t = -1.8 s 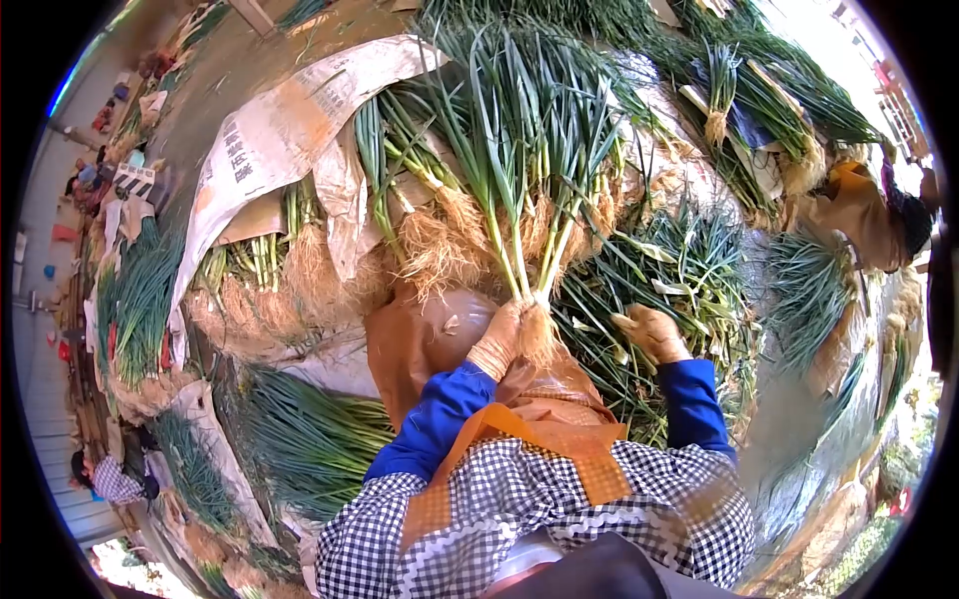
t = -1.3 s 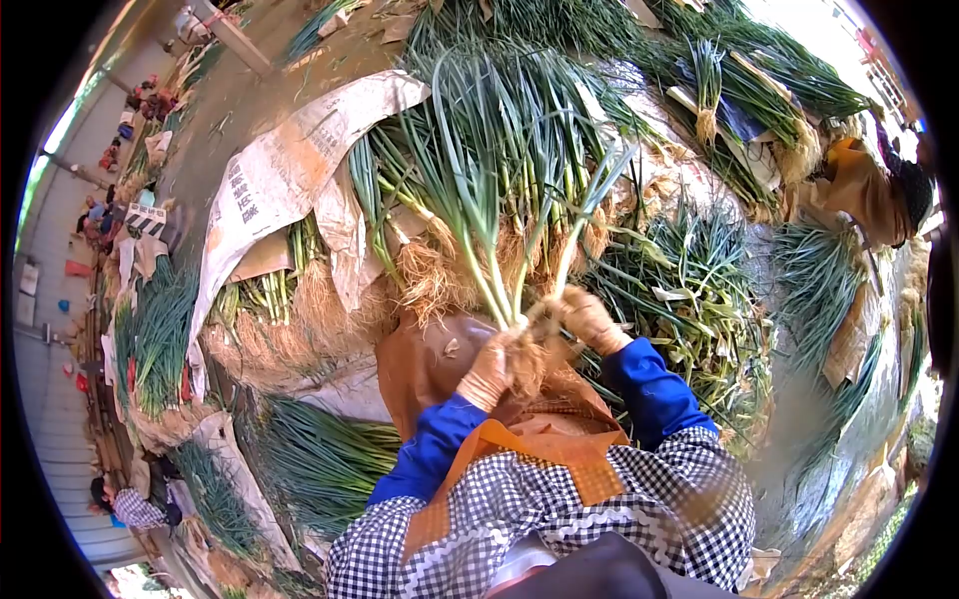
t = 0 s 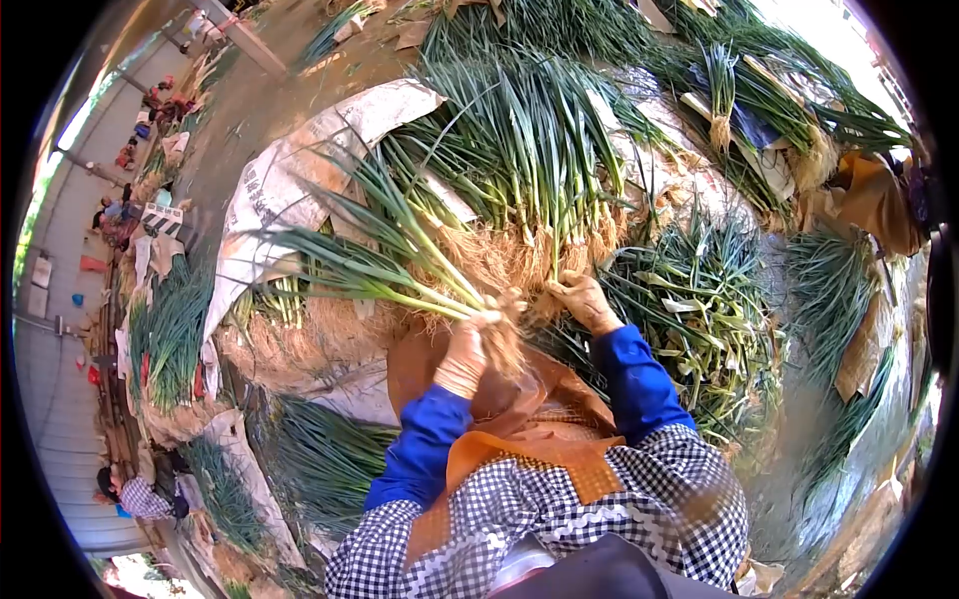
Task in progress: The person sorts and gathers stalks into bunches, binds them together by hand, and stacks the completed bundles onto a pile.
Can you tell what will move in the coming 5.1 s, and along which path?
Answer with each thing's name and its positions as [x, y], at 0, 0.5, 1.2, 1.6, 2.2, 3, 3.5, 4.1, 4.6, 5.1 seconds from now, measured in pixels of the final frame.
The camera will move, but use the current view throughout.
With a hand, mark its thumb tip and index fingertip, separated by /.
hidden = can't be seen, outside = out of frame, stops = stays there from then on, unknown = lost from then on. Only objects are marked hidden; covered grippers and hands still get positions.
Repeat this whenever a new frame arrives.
bunch of green onions: [412, 270] [443, 277] [438, 278] [427, 274] [396, 249] [445, 271] [449, 277] [443, 280] [441, 277] [457, 281]
left hand: [495, 312]/[498, 293] [547, 334]/[538, 329] [533, 325]/[532, 311] [531, 330]/[532, 298] [483, 290]/[491, 278] [552, 326]/[549, 317] [543, 342]/[559, 330] [530, 353]/[557, 341] [528, 348]/[547, 333] [553, 349]/[564, 334]
right hand: [548, 287]/[550, 293] [663, 309]/[665, 314] [675, 317]/[683, 325] [544, 332]/[549, 330] [564, 215]/[574, 216] [681, 312]/[671, 322] [568, 291]/[561, 279] [695, 302]/[704, 304] [588, 274]/[587, 292] [576, 347]/[563, 354]

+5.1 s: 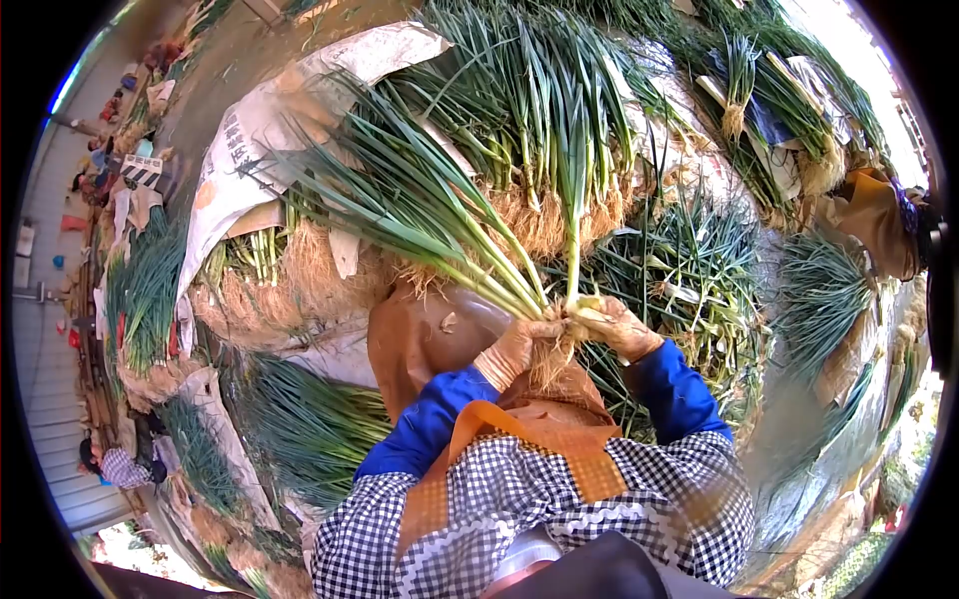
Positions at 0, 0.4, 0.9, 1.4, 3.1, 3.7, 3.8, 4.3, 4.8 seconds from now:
bunch of green onions: [457, 243] [414, 207] [470, 242] [471, 242] [464, 239] [446, 218] [458, 231] [467, 230] [468, 233]
left hand: [555, 323]/[567, 309] [506, 268]/[522, 245] [575, 319]/[587, 307] [570, 308]/[575, 302] [551, 296]/[553, 287] [540, 292]/[555, 276] [551, 305]/[565, 290] [544, 302]/[554, 287] [548, 309]/[554, 294]
right hand: [582, 325]/[566, 331] [589, 217]/[607, 215] [579, 249]/[579, 247] [606, 298]/[617, 316] [680, 315]/[679, 329] [587, 193]/[600, 196] [576, 236]/[582, 236] [640, 295]/[642, 310] [561, 254]/[561, 252]

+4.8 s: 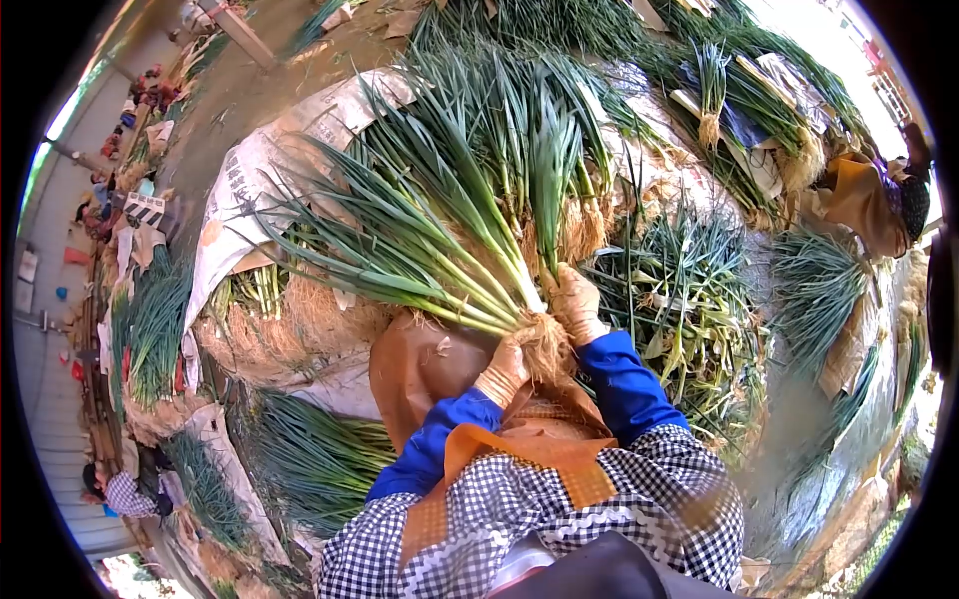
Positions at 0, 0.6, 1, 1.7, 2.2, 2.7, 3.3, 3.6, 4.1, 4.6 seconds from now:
left hand: [537, 328]/[542, 314] [530, 322]/[540, 309] [539, 341]/[545, 329] [534, 337]/[546, 323] [521, 322]/[531, 306] [527, 324]/[534, 312] [534, 329]/[534, 313] [525, 324]/[529, 311] [520, 324]/[526, 308] [515, 320]/[522, 308]
right hand: [547, 275]/[547, 274] [652, 286]/[670, 284] [536, 265]/[543, 272] [567, 275]/[547, 288] [592, 298]/[602, 305] [615, 304]/[613, 321] [527, 277]/[542, 287] [553, 309]/[562, 328] [529, 280]/[538, 285] [525, 283]/[529, 276]

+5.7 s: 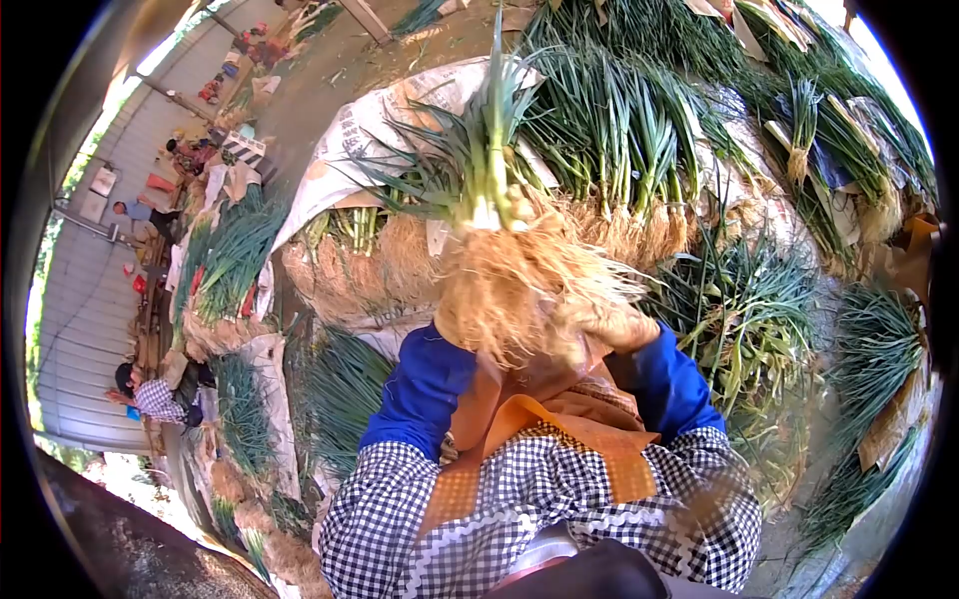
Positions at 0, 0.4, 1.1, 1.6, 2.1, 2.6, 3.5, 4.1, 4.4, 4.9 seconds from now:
bunch of green onions: [487, 195] [312, 207] [214, 346] [253, 441] [376, 469] [373, 460] [373, 460] hidden hidden hidden
small bunch of green onions: hidden hidden hidden hidden hidden hidden hidden hidden [689, 156] [653, 193]
left hand: [469, 262]/[506, 242] [331, 295]/[360, 259] [255, 399]/[265, 362] [276, 452]/[282, 427] [423, 478]/[433, 473] [434, 472]/[408, 475] [345, 432]/[349, 436] [500, 328]/[508, 318] [647, 337]/[656, 328] [651, 285]/[649, 263]
right hand: [589, 295]/[565, 272] [574, 232]/[565, 222] [546, 186]/[554, 192] [615, 195]/[618, 210] [712, 281]/[720, 290] [705, 286]/[707, 284] [692, 342]/[697, 328] [703, 258]/[708, 248] [696, 193]/[702, 195] [640, 247]/[636, 250]

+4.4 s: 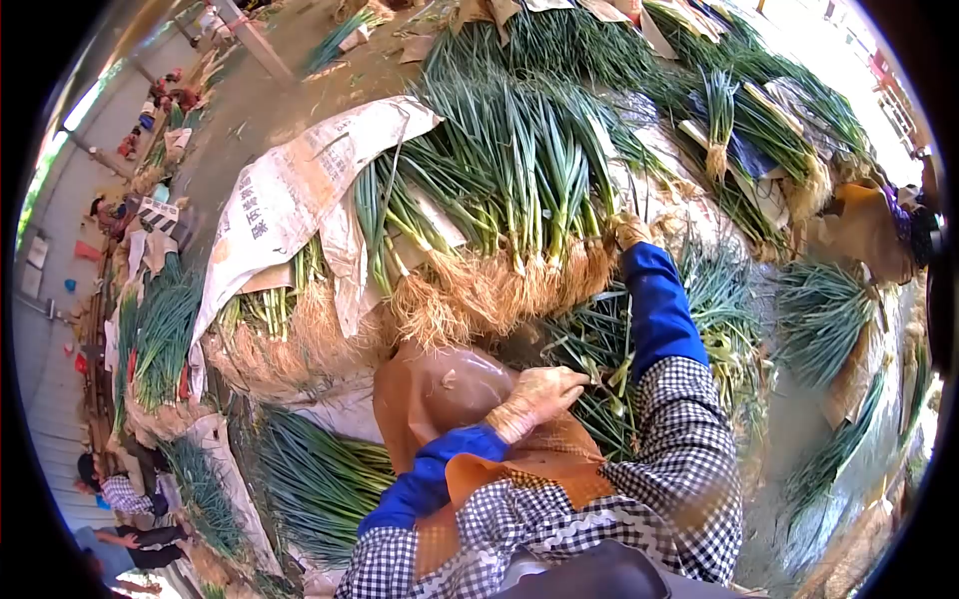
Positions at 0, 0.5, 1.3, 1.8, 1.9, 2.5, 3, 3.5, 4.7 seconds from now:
small bunch of green onions: [599, 180] [563, 236] [548, 255] [550, 270] [555, 267] [583, 265] [514, 257] [518, 270] [541, 284]
left hand: [575, 388]/[583, 377] [572, 332]/[568, 308] [517, 329]/[527, 329] [509, 324]/[532, 339] [507, 328]/[533, 341] [547, 332]/[537, 331] [530, 328]/[538, 314] [552, 345]/[551, 339] [560, 370]/[561, 357]
right hand: [611, 218]/[617, 218] [556, 297]/[552, 299] [534, 331]/[534, 329] [555, 345]/[569, 343] [527, 344]/[537, 341] [552, 311]/[546, 314] [549, 263]/[552, 258] [557, 287]/[558, 289] [593, 310]/[600, 302]

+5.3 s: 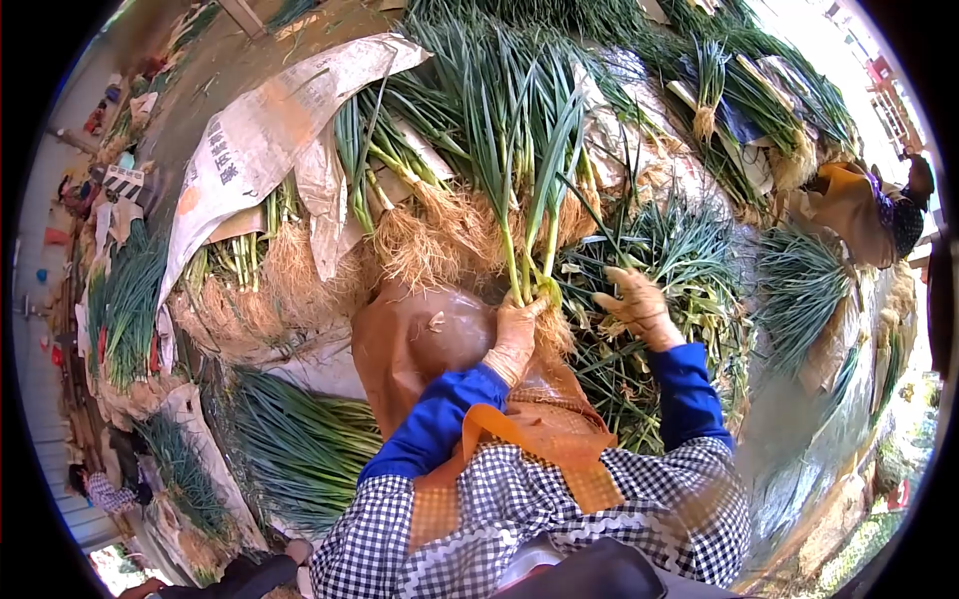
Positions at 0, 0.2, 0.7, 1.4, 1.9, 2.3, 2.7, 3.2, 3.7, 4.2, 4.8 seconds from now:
small bunch of green onions: [529, 217] [528, 214] [529, 212] [531, 213] [533, 217] [537, 221] [537, 219] [538, 223] [432, 113] [465, 226] [469, 237]
left hand: [545, 294]/[540, 282] [545, 301]/[535, 285] [545, 295]/[536, 288] [543, 302]/[540, 291] [536, 296]/[533, 291] [536, 303]/[528, 289] [540, 296]/[527, 285] [535, 295]/[531, 289] [444, 212]/[458, 174] [557, 287]/[561, 279] [546, 299]/[543, 297]
right hand: [596, 299]/[601, 279] [544, 281]/[536, 273] [556, 371]/[542, 360] [574, 318]/[577, 316] [570, 406]/[583, 397] [546, 290]/[535, 290] [571, 331]/[568, 324] [576, 332]/[570, 334] [595, 229]/[601, 237] [579, 238]/[569, 246] [606, 300]/[610, 308]

